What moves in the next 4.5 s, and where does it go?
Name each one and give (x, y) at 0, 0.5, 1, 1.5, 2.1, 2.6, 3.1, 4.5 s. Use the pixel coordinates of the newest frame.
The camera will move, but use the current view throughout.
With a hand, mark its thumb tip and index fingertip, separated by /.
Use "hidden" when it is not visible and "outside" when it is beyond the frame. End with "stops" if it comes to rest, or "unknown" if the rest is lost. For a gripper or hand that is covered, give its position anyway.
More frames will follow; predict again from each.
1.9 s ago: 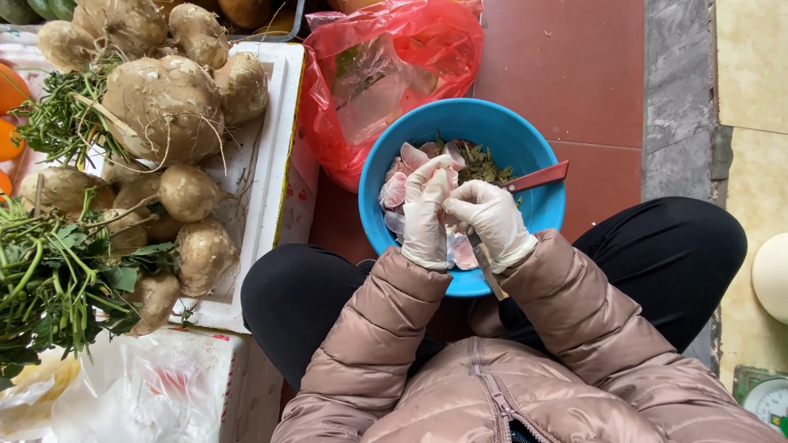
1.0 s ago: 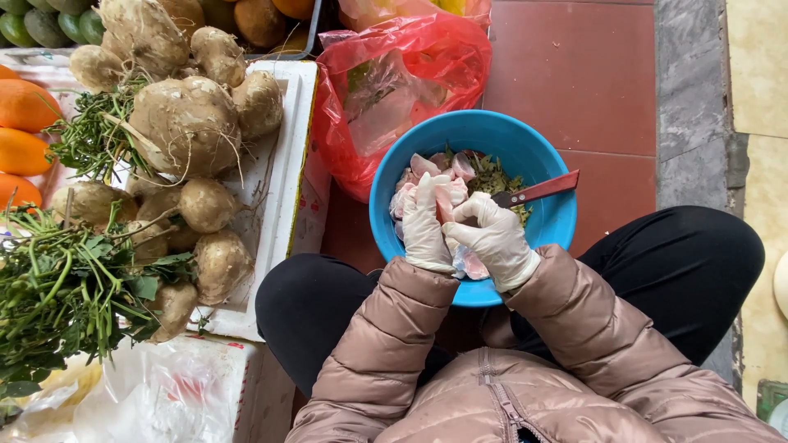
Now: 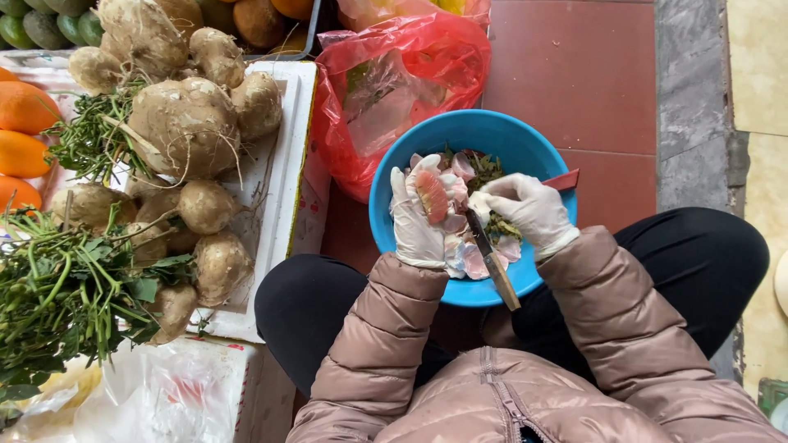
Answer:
pink pomelo segment: (431, 196) (463, 215) (455, 213) (459, 218) (439, 198) (452, 200) (469, 202) (461, 202)
left hand: (397, 166)/(436, 158) (443, 197)/(448, 188) (441, 192)/(454, 188) (453, 196)/(459, 195) (437, 174)/(442, 179) (441, 174)/(440, 175) (455, 181)/(456, 180) (446, 180)/(446, 176)
right hand: (487, 207)/(488, 190) (468, 212)/(465, 202) (471, 207)/(463, 200) (476, 215)/(473, 207) (453, 200)/(450, 190) (461, 213)/(466, 192) (473, 201)/(476, 197) (473, 210)/(477, 197)

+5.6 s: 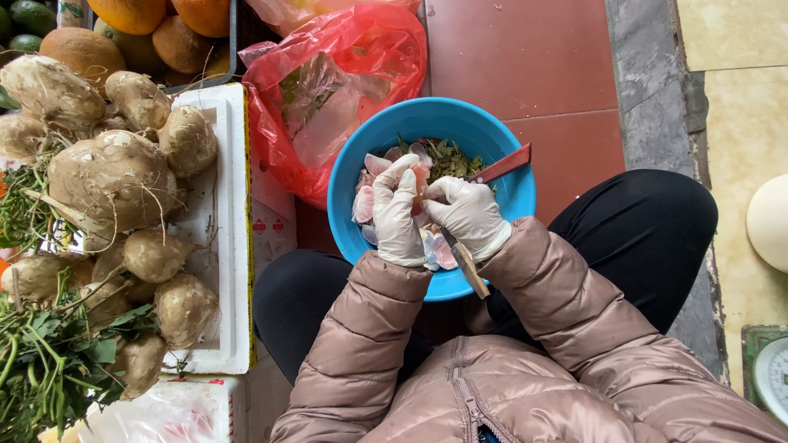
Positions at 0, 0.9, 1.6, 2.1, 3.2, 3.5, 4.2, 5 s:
pink pomelo segment: (419, 187) (424, 186) (418, 189) (428, 188) (413, 193) (416, 190) (409, 185) (392, 194)
wooden-handled knife: (461, 252) (461, 252) (461, 252) (461, 252) (461, 252) (461, 252) (461, 252) (469, 237)
left hand: (408, 167)/(403, 157) (415, 169)/(409, 159) (403, 168)/(399, 161) (417, 172)/(412, 161) (396, 167)/(397, 155) (396, 163)/(398, 152) (388, 159)/(397, 148) (368, 157)/(378, 135)
right hand: (418, 205)/(422, 204) (418, 210)/(422, 207) (427, 202)/(425, 196) (425, 209)/(426, 206) (421, 205)/(422, 203) (424, 201)/(425, 200) (452, 186)/(452, 186) (450, 259)/(441, 210)

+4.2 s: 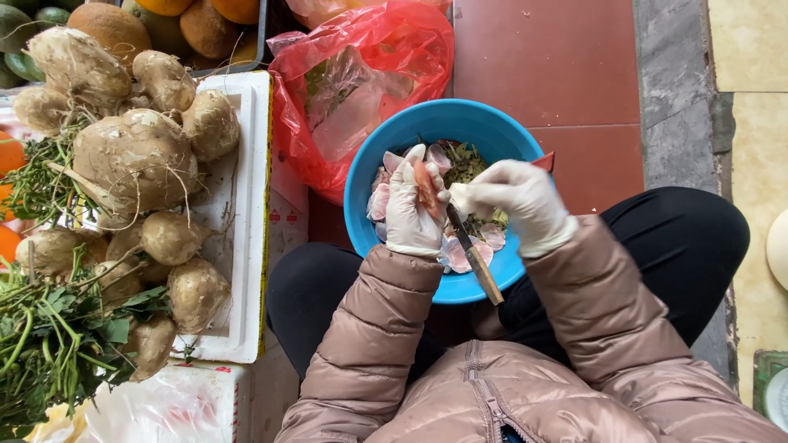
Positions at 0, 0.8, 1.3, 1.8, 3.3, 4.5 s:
pink pomelo segment: (426, 188) (411, 195) (410, 189) (395, 194) (386, 197) (404, 201)
wooden-handled knife: (473, 253) (478, 243) (495, 238) (461, 251) (428, 244) (527, 226)
left hand: (407, 161)/(416, 151) (392, 157)/(401, 136) (365, 158)/(403, 141) (354, 164)/(389, 143) (340, 166)/(379, 147) (375, 167)/(408, 147)
right hand: (472, 191)/(472, 191) (457, 265)/(451, 215) (469, 241)/(473, 181) (430, 246)/(420, 189) (416, 270)/(418, 204) (505, 192)/(491, 160)

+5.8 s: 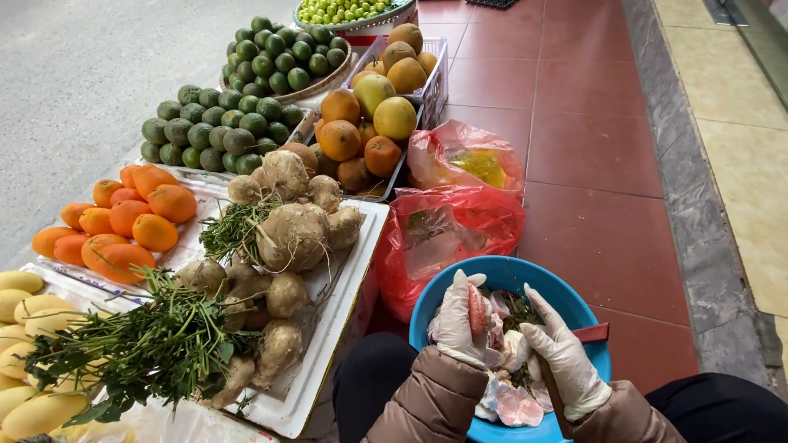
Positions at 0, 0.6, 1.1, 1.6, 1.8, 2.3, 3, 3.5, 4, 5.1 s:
pink pomelo segment: (475, 309) (471, 310) (471, 309) (467, 307) (463, 305) (454, 294) (457, 293) (468, 304) (481, 318) (487, 336)
wooden-handled knife: (543, 363) (534, 363) (534, 358) (532, 352) (536, 351) (492, 353) (491, 357) (500, 345) (528, 315) (509, 347)
left hand: (454, 277)/(480, 281) (448, 278)/(478, 277) (448, 277)/(476, 278) (445, 275)/(472, 276) (439, 267)/(468, 268) (428, 265)/(459, 261) (427, 272)/(455, 267) (448, 283)/(484, 280) (461, 284)/(489, 286) (479, 290)/(499, 303)
right hand: (527, 326)/(527, 290) (524, 327)/(530, 289) (529, 326)/(533, 291) (528, 329)/(525, 300) (532, 332)/(527, 296) (480, 366)/(494, 304) (482, 370)/(486, 313) (477, 353)/(483, 294) (521, 340)/(521, 287) (498, 363)/(492, 305)

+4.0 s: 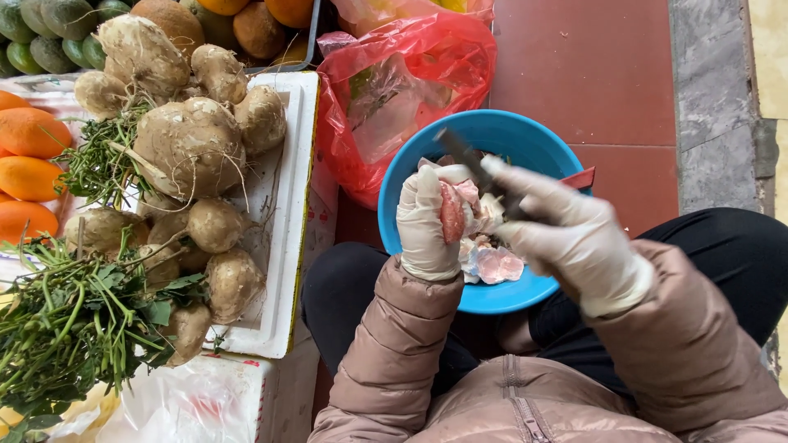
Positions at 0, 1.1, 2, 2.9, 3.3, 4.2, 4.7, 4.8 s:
pink pomelo segment: (451, 212) (459, 232) (458, 237) (445, 210) (366, 191) (364, 203) (308, 229) (300, 234)
wooden-handled knife: (507, 203) (484, 246) (493, 242) (543, 242) (489, 229) (465, 262) (489, 242) (495, 244)
left hand: (421, 174)/(457, 170) (445, 178)/(471, 189) (456, 174)/(466, 193) (418, 167)/(456, 181) (338, 156)/(366, 157) (327, 170)/(358, 162) (280, 216)/(299, 183) (268, 221)/(292, 190)
right hand: (499, 236)/(497, 168) (472, 268)/(461, 196) (483, 269)/(473, 208) (522, 216)/(515, 194) (477, 237)/(485, 211) (467, 259)/(437, 208) (482, 229)/(459, 200) (484, 227)/(462, 199)

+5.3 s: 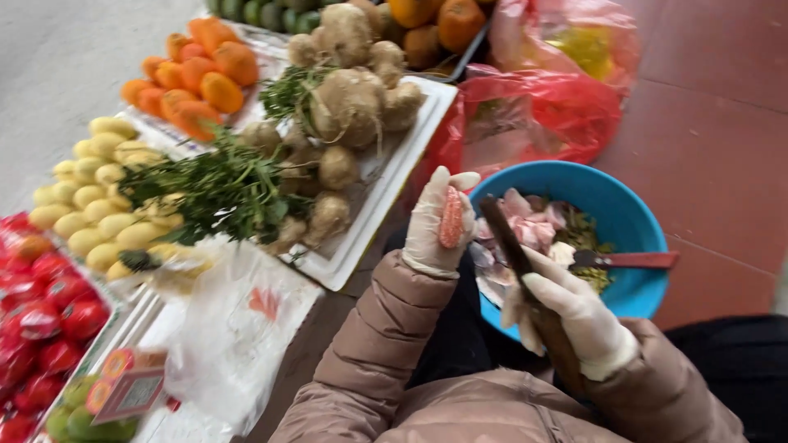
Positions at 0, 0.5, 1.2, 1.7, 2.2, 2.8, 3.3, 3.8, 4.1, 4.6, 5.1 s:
pink pomelo segment: (451, 217) (462, 203) (457, 213) (476, 208) (445, 241) (263, 330) (294, 309) (281, 313) stops
wooden-handled knife: (531, 292) (570, 279) (531, 283) (553, 294) (564, 284) (578, 283) (585, 280) (591, 262) (594, 279) (633, 254) (624, 250)
left hand: (437, 176)/(469, 180) (446, 160)/(467, 169) (438, 170)/(466, 174) (467, 168)/(487, 173) (434, 210)/(443, 201) (247, 322)/(242, 312) (280, 309)/(267, 312) (273, 335)/(269, 325) (430, 261)/(431, 242) (543, 212)/(555, 223) (551, 251)/(536, 245)
right hand: (539, 280)/(506, 251) (584, 259)/(555, 231) (543, 260)/(523, 233) (568, 254)/(527, 280) (560, 262)/(567, 241) (568, 262)/(562, 261) (572, 257)/(567, 261) (573, 263)/(578, 210) (584, 277)/(601, 251) (620, 257)/(641, 225) (597, 244)/(640, 215)

